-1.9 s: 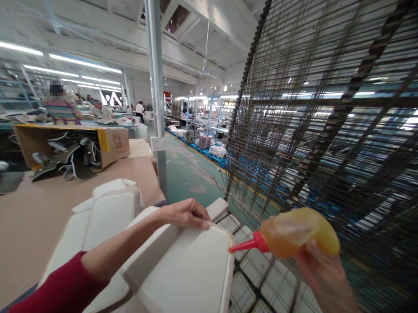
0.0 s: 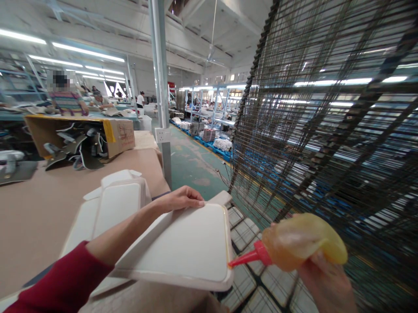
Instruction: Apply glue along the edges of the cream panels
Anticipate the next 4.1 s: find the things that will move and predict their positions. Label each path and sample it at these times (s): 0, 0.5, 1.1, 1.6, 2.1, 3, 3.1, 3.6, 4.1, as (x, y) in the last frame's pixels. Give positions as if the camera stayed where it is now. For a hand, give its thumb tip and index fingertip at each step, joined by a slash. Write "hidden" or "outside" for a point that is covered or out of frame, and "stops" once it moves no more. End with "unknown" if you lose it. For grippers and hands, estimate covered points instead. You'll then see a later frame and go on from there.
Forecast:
glue bottle with red nozzle: hidden hidden (300, 243) (297, 220) (281, 217) (287, 213) (289, 211) (289, 204) (284, 205)
cream rounded rectangular panel: (180, 245) (174, 240) (172, 243) (192, 242) (197, 256) (202, 245) (201, 240) (200, 235) (201, 235)
left hand: (207, 205)/(204, 212) (202, 200)/(200, 206) (194, 194)/(193, 199) (191, 188)/(186, 196) (189, 218)/(191, 220) (182, 250)/(187, 229) (179, 244)/(182, 223) (174, 245)/(178, 226) (176, 248)/(182, 227)

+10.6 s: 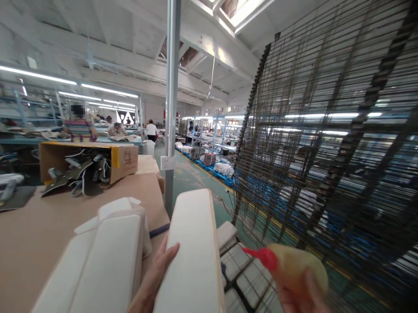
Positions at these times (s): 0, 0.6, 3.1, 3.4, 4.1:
glue bottle with red nozzle: (294, 268) (295, 221) hidden hidden hidden
cream rounded rectangular panel: (191, 261) (202, 256) (208, 240) (216, 246) (192, 258)
left hand: (181, 243)/(176, 227) (177, 264)/(177, 236) (218, 272)/(219, 264) (212, 247)/(209, 232) (205, 230)/(195, 231)
right hand: (308, 269)/(298, 265) (307, 219)/(307, 213) unknown

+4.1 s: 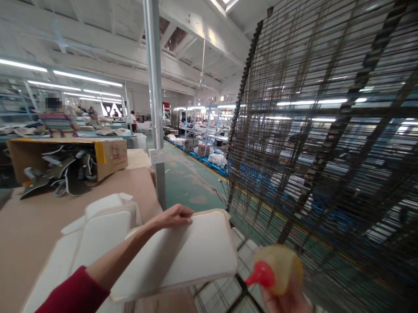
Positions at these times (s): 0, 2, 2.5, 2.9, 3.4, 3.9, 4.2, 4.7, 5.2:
glue bottle with red nozzle: hidden (293, 264) (296, 268) (300, 270) (291, 260) (285, 251) (281, 253) (276, 255) (269, 259)
cream rounded rectangular panel: (182, 252) (166, 278) (167, 270) (167, 268) (174, 271) (176, 270) (177, 270) (177, 272) (178, 276)
left hand: (195, 223)/(185, 225) (184, 237)/(192, 241) (183, 234)/(188, 239) (183, 230)/(190, 234) (184, 231)/(190, 232) (182, 230)/(189, 233) stops

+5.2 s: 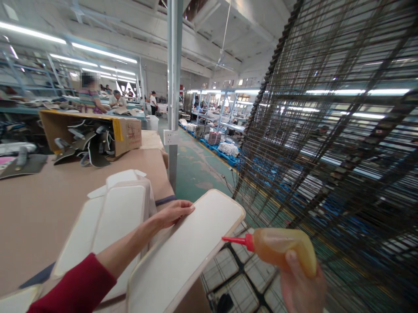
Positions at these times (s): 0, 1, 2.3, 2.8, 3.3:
glue bottle with red nozzle: (281, 248) (270, 255) hidden hidden hidden
cream rounded rectangular panel: (188, 247) (186, 251) (196, 241) (195, 236) (193, 229)
left hand: (196, 210)/(197, 213) (195, 208)/(193, 210) (200, 203)/(196, 204) (198, 201)/(194, 202) (192, 194)/(188, 196)
right hand: (289, 247)/(295, 242) (276, 255)/(277, 239) unknown

